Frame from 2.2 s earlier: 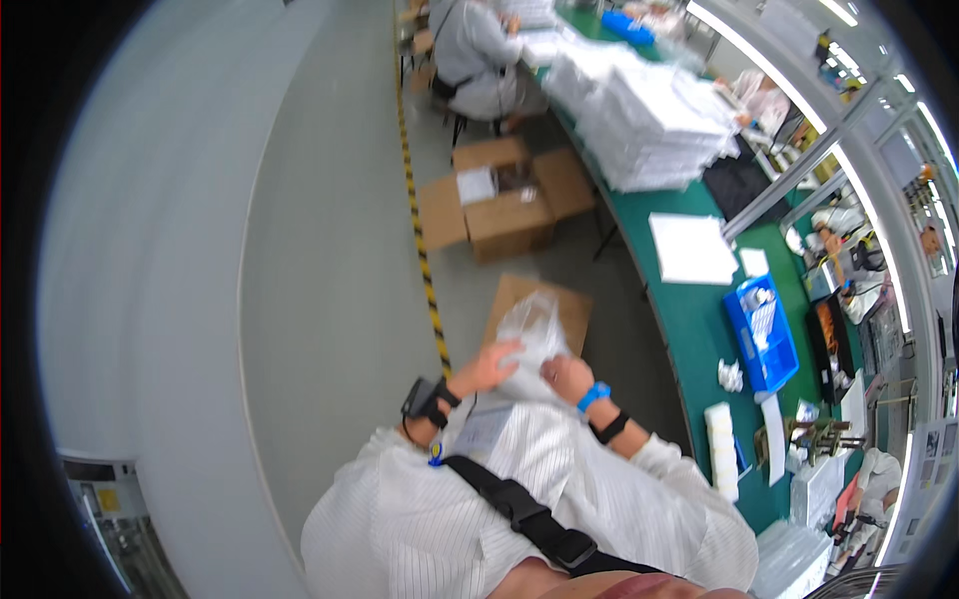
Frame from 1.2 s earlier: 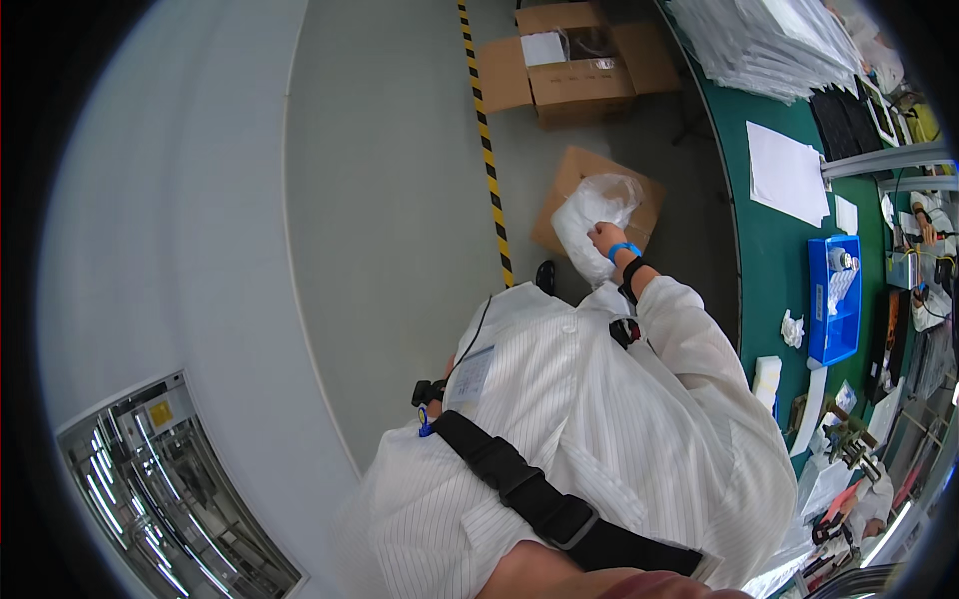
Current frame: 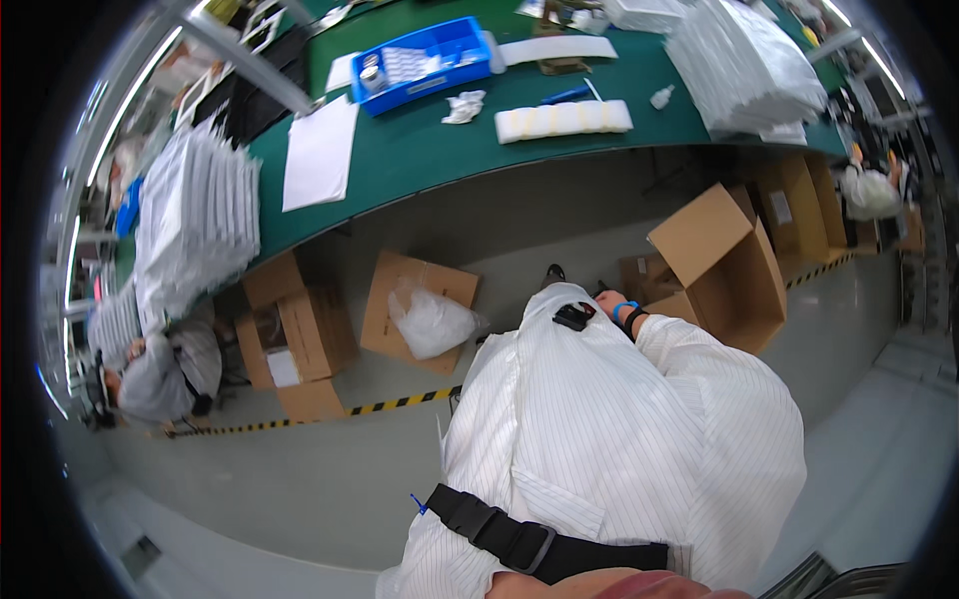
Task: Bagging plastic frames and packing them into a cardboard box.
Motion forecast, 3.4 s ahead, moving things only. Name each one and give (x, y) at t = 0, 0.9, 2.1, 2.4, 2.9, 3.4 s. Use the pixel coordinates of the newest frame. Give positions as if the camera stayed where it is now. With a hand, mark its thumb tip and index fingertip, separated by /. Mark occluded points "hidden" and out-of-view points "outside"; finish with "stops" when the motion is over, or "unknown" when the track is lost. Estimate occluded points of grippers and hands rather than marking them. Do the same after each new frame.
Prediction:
large open cardboard box: (722, 277) (726, 287) (701, 280) stops
thick stack of bagged plastic frames: (745, 57) (745, 57) (754, 67) (758, 69) (749, 81) (749, 90)
left hand: (415, 389)/(418, 387) (454, 312)/(455, 314) (755, 54)/(724, 62) (759, 61)/(742, 64) (737, 49)/(731, 57) (734, 47)/(723, 57)
right hand: (591, 302)/(594, 302) (643, 243)/(638, 241) (811, 113)/(796, 114) (809, 114)/(795, 111) (797, 117)/(775, 113) (791, 128)/(774, 126)

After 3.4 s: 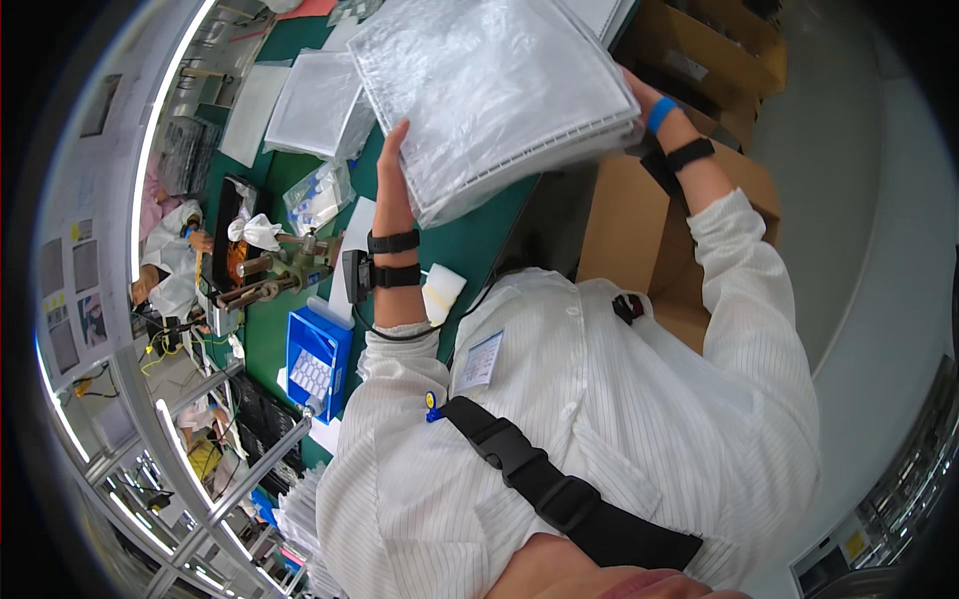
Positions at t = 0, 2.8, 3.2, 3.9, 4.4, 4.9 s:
thick stack of bagged plastic frames: (494, 93) (715, 272) (714, 264) (686, 250) (669, 238) (658, 235)
left hand: (403, 123)/(422, 119) (671, 256)/(665, 236) (681, 240)/(672, 238) (655, 230)/(652, 245) (639, 233)/(622, 237) (655, 246)/(643, 220)

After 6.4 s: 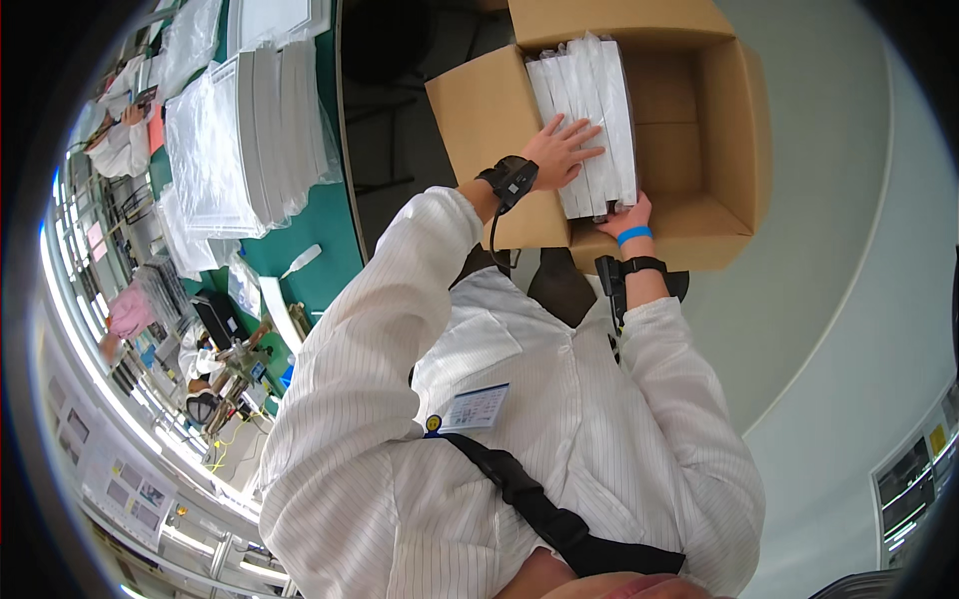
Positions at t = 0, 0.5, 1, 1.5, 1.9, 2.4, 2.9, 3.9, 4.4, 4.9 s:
thick stack of bagged plastic frames: (584, 127) (594, 120) (603, 117) (614, 107) (604, 110) (594, 113) (607, 114) (599, 109) (592, 109) (585, 109)
small stack of bagged plastic frames: (213, 150) (213, 150) (213, 150) (213, 150) (221, 151) (221, 157) (230, 148) (202, 158) (672, 77) (737, 135)
left hand: (580, 165)/(607, 148) (584, 170)/(608, 149) (519, 218)/(532, 186) (262, 242)/(274, 224) (262, 175)/(280, 157) (253, 193)/(273, 169) (265, 181)/(270, 179) (205, 229)/(212, 229) (553, 104)/(559, 90) (668, 156)/(672, 151)
right hand: (638, 184)/(617, 173) (647, 183)/(619, 165) (658, 170)/(646, 167) (659, 156)/(655, 158) (631, 158)/(647, 152) (625, 166)/(644, 153) (625, 163)/(643, 149) (623, 145)/(633, 139) (639, 167)/(645, 155) (663, 206)/(668, 194)

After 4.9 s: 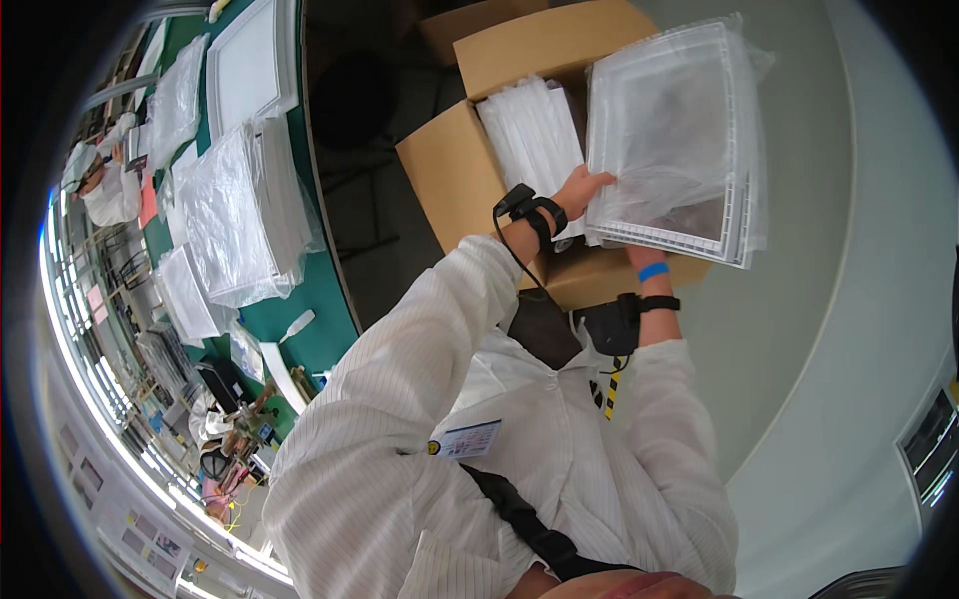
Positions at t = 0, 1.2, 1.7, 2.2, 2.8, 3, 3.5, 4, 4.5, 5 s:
small stack of bagged plastic frames: (671, 142) (608, 137) (592, 136) (597, 132) (597, 130) (601, 132) (604, 132) (604, 133) (600, 128) (593, 129)
left hand: (614, 179)/(618, 173) (562, 214)/(564, 197) (480, 271)/(486, 260) (454, 318)/(458, 308) (441, 345)/(444, 333) (441, 342)/(444, 330) (439, 337)/(442, 324) stops
right hand: (624, 227)/(626, 214) (619, 165)/(641, 132) (590, 166)/(615, 133) (596, 165)/(619, 148) (594, 160)/(621, 144) (604, 171)/(630, 159) (608, 185)/(634, 174) (609, 185)/(634, 172) (608, 187)/(622, 173) (608, 185)/(618, 165)

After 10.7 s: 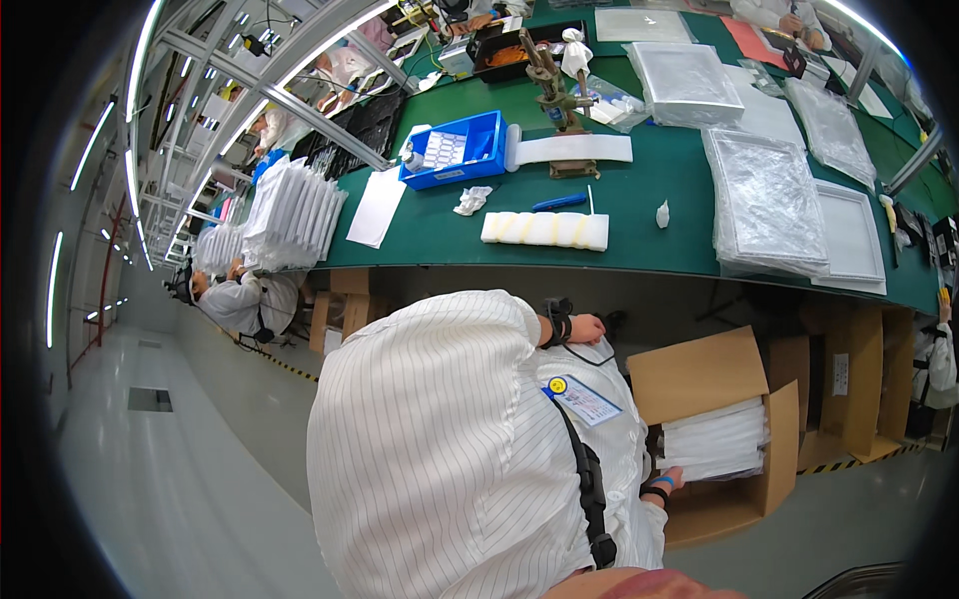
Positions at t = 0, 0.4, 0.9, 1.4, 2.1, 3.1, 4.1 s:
left hand: (600, 334)/(604, 334) (604, 336)/(608, 335) (607, 330)/(611, 332) (614, 320)/(617, 322) (670, 283)/(668, 286) (734, 184)/(712, 185) (699, 183)/(695, 184)
right hand: (675, 464)/(682, 468) (674, 471)/(683, 480) (672, 473)/(680, 483) (670, 469)/(677, 480) (670, 473)/(675, 485) (664, 475)/(671, 486) (678, 460)/(688, 464)

